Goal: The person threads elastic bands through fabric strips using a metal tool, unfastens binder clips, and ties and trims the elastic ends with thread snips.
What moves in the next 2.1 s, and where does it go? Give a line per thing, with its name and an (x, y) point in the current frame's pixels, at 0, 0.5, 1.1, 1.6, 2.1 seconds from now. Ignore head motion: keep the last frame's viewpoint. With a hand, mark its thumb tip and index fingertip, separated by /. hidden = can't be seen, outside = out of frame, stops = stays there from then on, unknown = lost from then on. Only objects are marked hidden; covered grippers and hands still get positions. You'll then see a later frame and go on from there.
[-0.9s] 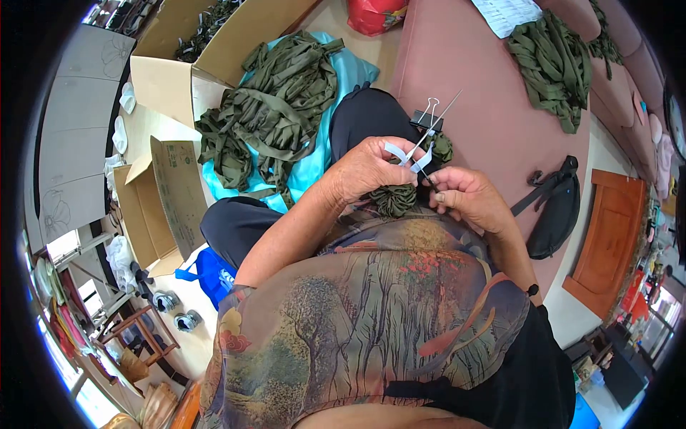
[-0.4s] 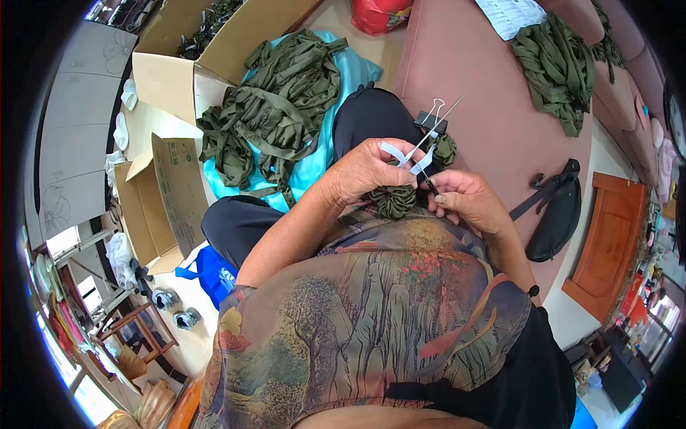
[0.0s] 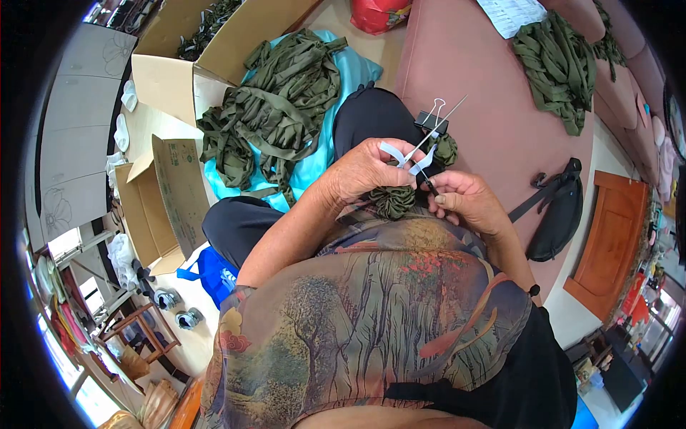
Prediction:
black thread snips: (431, 186) (465, 164) (495, 182) stops
long metal threading tool: (434, 130) (430, 122) (461, 142) (463, 155) (467, 184)
gathered green fabric strip with white elastic: (393, 199) (393, 199) (416, 215) (423, 218) (426, 219)
left hand: (417, 182)/(427, 163) (417, 180)/(425, 155) (439, 195)/(447, 158) (440, 205)/(440, 183) (441, 204)/(442, 200)
right hand: (436, 197)/(426, 188) (469, 183)/(469, 169) (433, 185)/(433, 182) (436, 191)/(442, 189) (468, 190)/(476, 189)

